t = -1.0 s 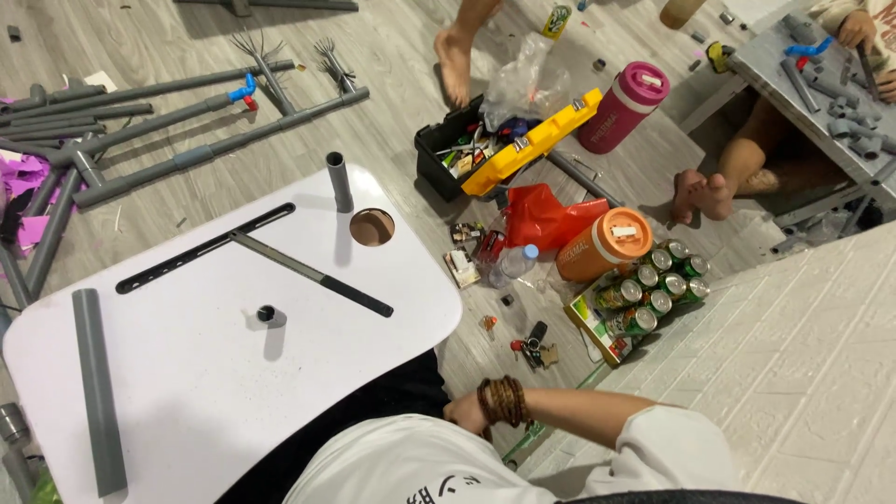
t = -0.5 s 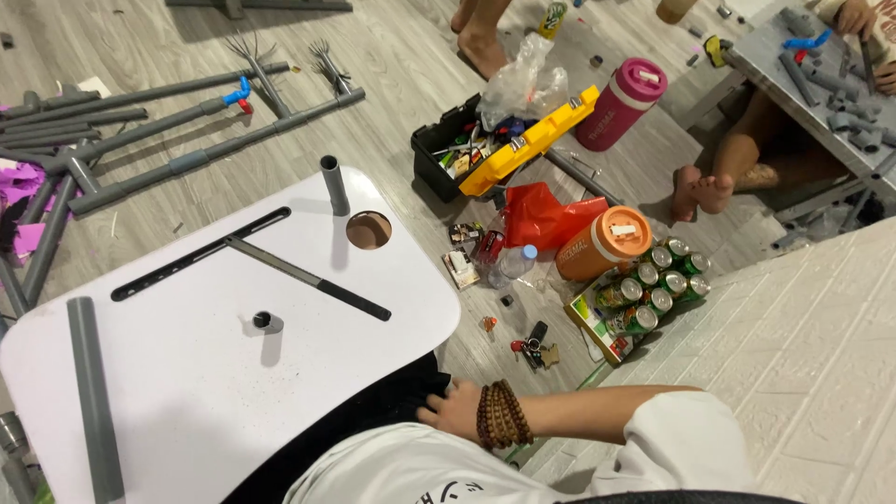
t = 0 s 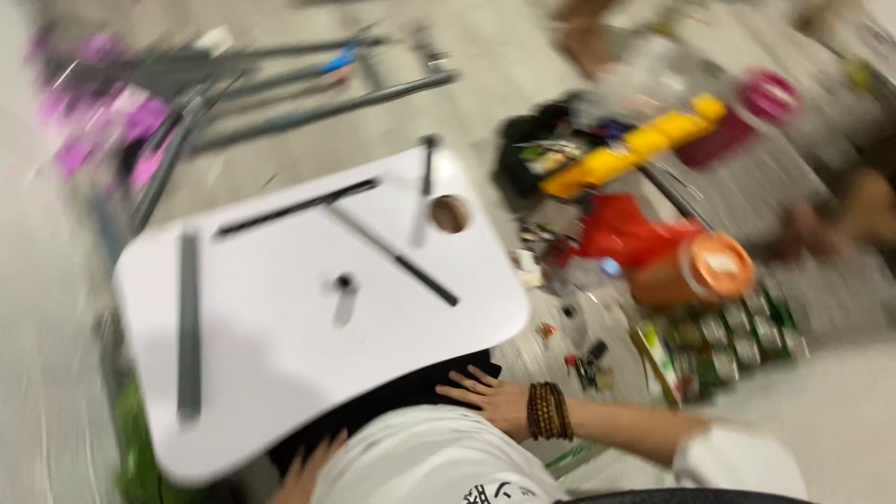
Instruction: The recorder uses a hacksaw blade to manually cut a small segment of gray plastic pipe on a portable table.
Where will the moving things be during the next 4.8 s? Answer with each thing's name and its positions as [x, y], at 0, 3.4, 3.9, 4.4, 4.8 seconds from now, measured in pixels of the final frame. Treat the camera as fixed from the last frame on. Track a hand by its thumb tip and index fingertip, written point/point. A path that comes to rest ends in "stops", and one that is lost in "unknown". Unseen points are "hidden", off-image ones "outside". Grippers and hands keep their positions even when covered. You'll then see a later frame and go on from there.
right hand: [485, 457]/[439, 421] [458, 386]/[432, 380] [458, 394]/[431, 380] [455, 383]/[432, 364] [443, 341]/[426, 360]

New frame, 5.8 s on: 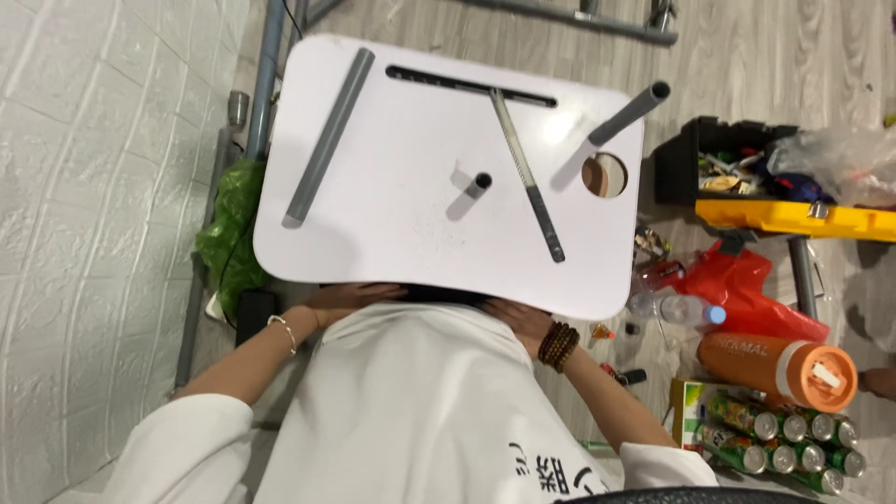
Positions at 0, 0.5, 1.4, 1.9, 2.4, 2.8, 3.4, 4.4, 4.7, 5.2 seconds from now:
hacksaw blade with black handle: [528, 176] [528, 176] [528, 176] [528, 176] [528, 176] [528, 176] [528, 176] [527, 185] [529, 187] [498, 185]
short gray plastic pipe segment: [479, 185] [479, 185] [479, 185] [479, 185] [479, 185] [479, 185] [479, 185] [479, 185] [470, 194] [464, 203]
left hand: [377, 316]/[404, 295] [377, 327]/[402, 306] [353, 344]/[387, 319] [274, 349]/[265, 335] [293, 352]/[277, 342] [347, 353]/[348, 340] [366, 368]/[364, 364] [478, 219]/[488, 185] [475, 208]/[475, 188] [472, 211]/[463, 194]
right hand: [495, 351]/[487, 314] [491, 351]/[482, 315] [503, 388]/[486, 345] [520, 393]/[492, 330] [589, 442]/[553, 382] [570, 428]/[534, 372] [525, 378]/[498, 323] [545, 247]/[559, 241] [549, 251]/[557, 241] [521, 268]/[527, 239]

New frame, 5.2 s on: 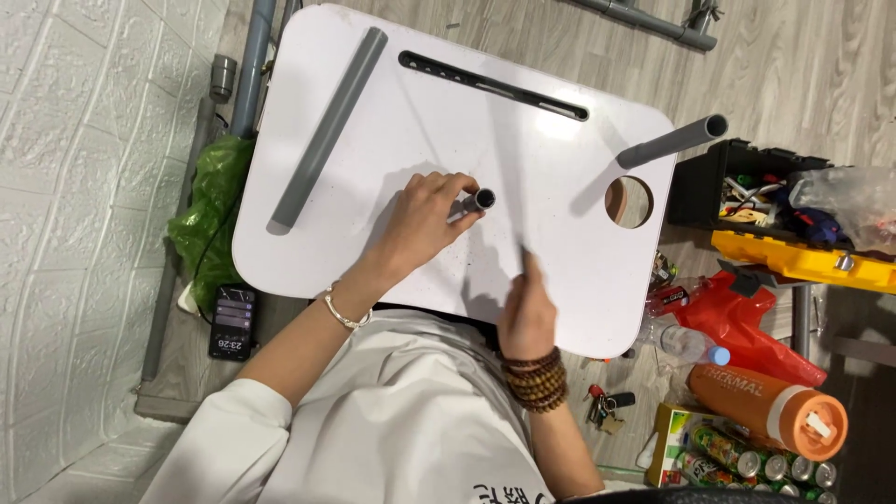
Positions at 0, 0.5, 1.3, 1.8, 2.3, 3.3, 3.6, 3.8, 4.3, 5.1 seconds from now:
short gray plastic pipe segment: [472, 204] [474, 200] [468, 197] [464, 194] [470, 189] [462, 191] [463, 191] [464, 188] [468, 178] [459, 170]
left hand: [481, 214]/[473, 193] [470, 218]/[468, 190] [466, 218]/[468, 179] [461, 213]/[467, 171] [468, 206]/[483, 169] [467, 204]/[473, 171] [477, 213]/[473, 167] [467, 197]/[470, 167] [465, 191]/[465, 160] [436, 164]/[453, 167]
right hand: [529, 282]/[540, 252] [519, 286]/[534, 248] [509, 295]/[526, 254] [514, 296]/[533, 253] [508, 293]/[524, 247] [505, 282]/[531, 243] [506, 281]/[532, 242] [506, 281]/[531, 242] [512, 284]/[528, 248] [510, 292]/[521, 260]

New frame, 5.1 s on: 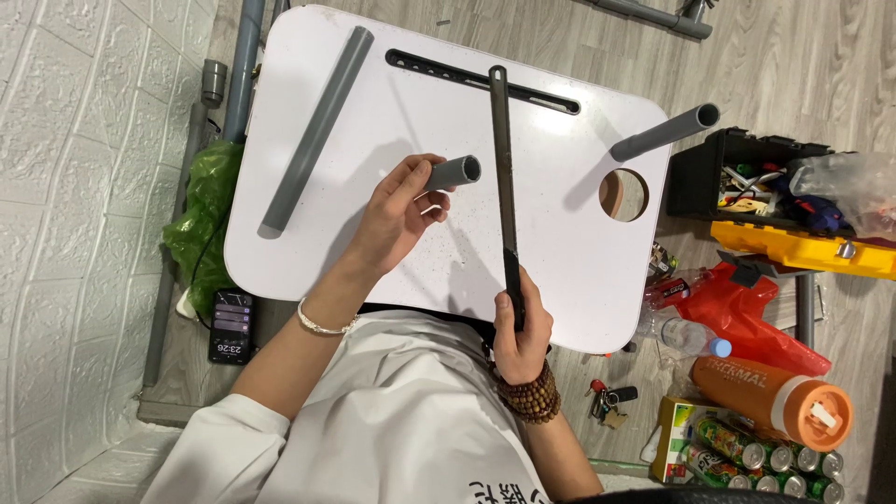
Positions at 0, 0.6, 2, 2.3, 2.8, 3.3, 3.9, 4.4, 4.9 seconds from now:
hacksaw blade with black handle: [507, 197] [482, 204] [477, 205] [511, 200] [478, 201] [484, 204] [465, 203] stops
left hand: [425, 167]/[443, 170] [421, 162]/[455, 174] [452, 182]/[457, 172] [428, 178]/[437, 162] [442, 188]/[450, 167] [451, 189]/[456, 171] [454, 191]/[457, 180] [453, 191]/[456, 181] [454, 182]/[454, 182]
right hand: [504, 294]/[514, 263] [506, 300]/[509, 262] [495, 289]/[506, 246] [511, 284]/[528, 244] [493, 297]/[504, 247] [495, 299]/[509, 248] [486, 300]/[498, 250] stops

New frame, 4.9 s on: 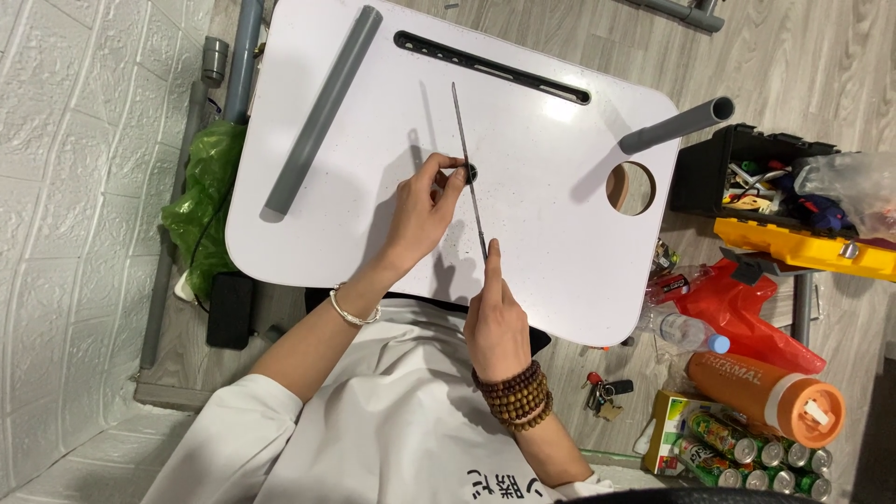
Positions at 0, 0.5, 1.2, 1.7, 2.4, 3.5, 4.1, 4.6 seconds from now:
hacksaw blade with black handle: [472, 193] [470, 174] [479, 182] stops
left hand: [462, 173]/[462, 173] [464, 174]/[464, 175] [472, 196]/[474, 167] stops
right hand: [484, 296]/[503, 240] [480, 281]/[500, 226] [487, 275]/[511, 223] [490, 278]/[514, 221] [498, 290]/[509, 233] [498, 291]/[508, 234] [494, 294]/[509, 235] [491, 296]/[508, 235]

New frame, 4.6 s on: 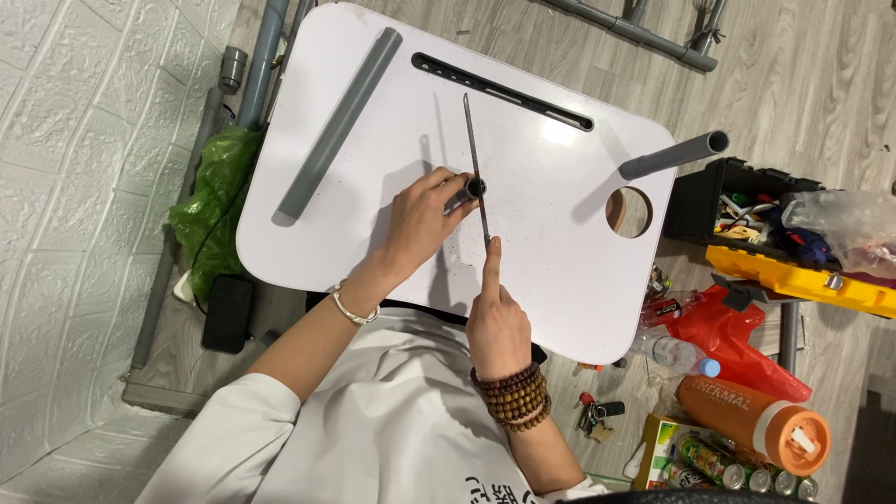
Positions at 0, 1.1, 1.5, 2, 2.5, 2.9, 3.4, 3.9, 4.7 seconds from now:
hacksaw blade with black handle: [480, 195] [517, 203] [521, 209] [513, 212] [514, 212] [514, 210] [506, 202] [489, 213] [461, 219]
short gray plastic pipe segment: [465, 193] [462, 195] [463, 203] [453, 194] [446, 200] [463, 200] [466, 210] [466, 214] [463, 235]
left hand: [475, 204]/[470, 182] [476, 207]/[462, 185] [480, 219]/[462, 192] [467, 208]/[462, 180] [455, 213]/[457, 182] [469, 218]/[458, 191] [475, 220]/[471, 175] [481, 244]/[484, 174] [491, 251]/[488, 219]
right hand: [486, 300]/[506, 241] [519, 292]/[537, 244] [520, 292]/[542, 247] [512, 292]/[535, 247] [512, 291]/[535, 248] [512, 290]/[531, 250] [519, 290]/[517, 263] [517, 287]/[525, 257] [503, 288]/[513, 257]

